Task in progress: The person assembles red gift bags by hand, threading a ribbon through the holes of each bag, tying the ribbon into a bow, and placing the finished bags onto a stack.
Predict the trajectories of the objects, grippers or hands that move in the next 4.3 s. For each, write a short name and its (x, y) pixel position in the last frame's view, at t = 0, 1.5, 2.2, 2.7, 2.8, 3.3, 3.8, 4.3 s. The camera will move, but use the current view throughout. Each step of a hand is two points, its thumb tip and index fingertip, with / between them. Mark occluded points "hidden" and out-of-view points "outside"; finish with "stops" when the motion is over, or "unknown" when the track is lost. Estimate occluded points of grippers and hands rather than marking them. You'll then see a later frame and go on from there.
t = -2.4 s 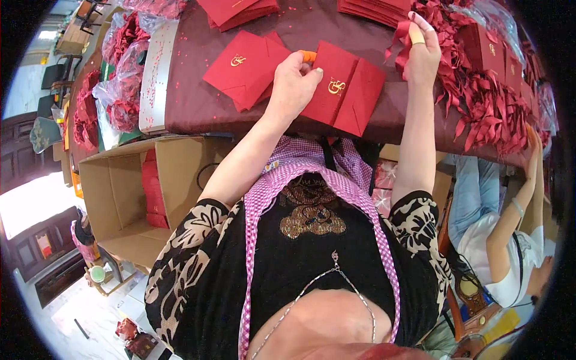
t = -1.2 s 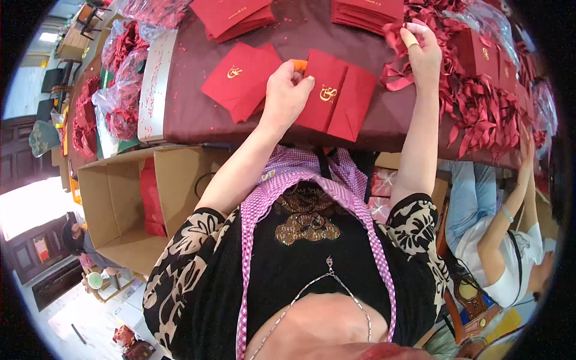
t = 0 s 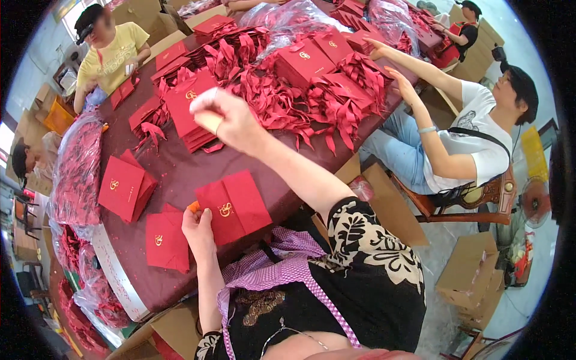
red gift bag with gold logo: (232, 207) (227, 219) (231, 223) (234, 225) (234, 226) (234, 227) (254, 232) (239, 225)
red satin ribbon: hidden (230, 171) (230, 171) (230, 168) (230, 169) (230, 171) (247, 165) hidden
left hand: (206, 210)/(202, 202) (212, 213)/(207, 205) (212, 218)/(207, 207) (213, 220)/(210, 207) (213, 220)/(210, 207) (214, 219)/(211, 208) (224, 209)/(220, 210) (209, 205)/(207, 209)
right hand: (197, 121)/(195, 115) (219, 203)/(219, 199) (220, 206)/(221, 203) (222, 203)/(221, 199) (222, 206)/(221, 201) (222, 208)/(221, 205) (225, 198)/(226, 196) (211, 197)/(209, 193)

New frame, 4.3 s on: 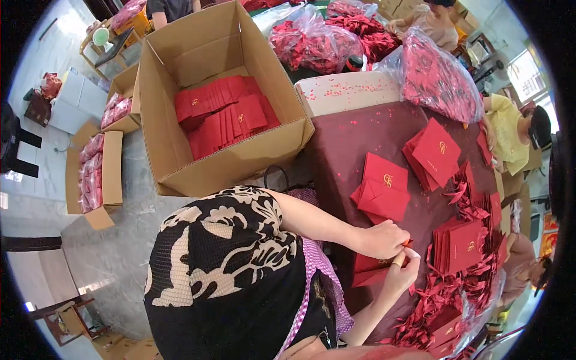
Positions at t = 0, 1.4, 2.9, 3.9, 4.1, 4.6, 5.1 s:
red satin ribbon: hidden (417, 284) (413, 279) (413, 278) (414, 278) (392, 271) (396, 256)
left hand: (400, 250)/(397, 245) (389, 241)/(397, 240) (387, 246)/(391, 245) (385, 246)/(391, 246) (384, 248)/(393, 247) (383, 255)/(390, 253) (401, 224)/(401, 226)
right hand: (403, 252)/(407, 250) (395, 256)/(399, 257) (388, 255)/(393, 257) (390, 258)/(395, 257) (392, 259)/(394, 259) (399, 266)/(406, 257) (397, 274)/(401, 269)

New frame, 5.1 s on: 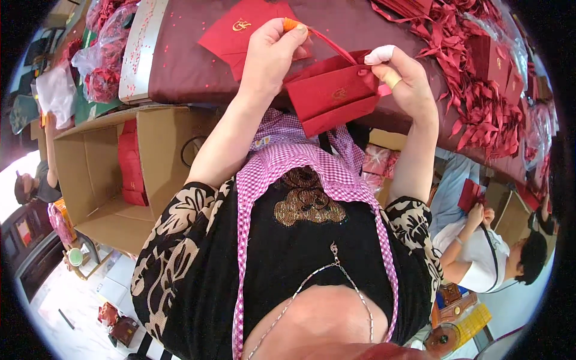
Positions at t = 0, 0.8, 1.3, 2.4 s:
red gift bag with gold logo: (333, 94) (347, 85) (356, 78) (352, 72)
red satin ribbon: (347, 57) (366, 65) (386, 60) (373, 62)
left hand: (303, 30)/(307, 30) (322, 68)/(313, 61) (329, 57)/(318, 58) (326, 54)/(327, 51)
right hand: (375, 68)/(370, 60) (398, 83)/(398, 67) (438, 105)/(434, 85) (422, 97)/(432, 78)

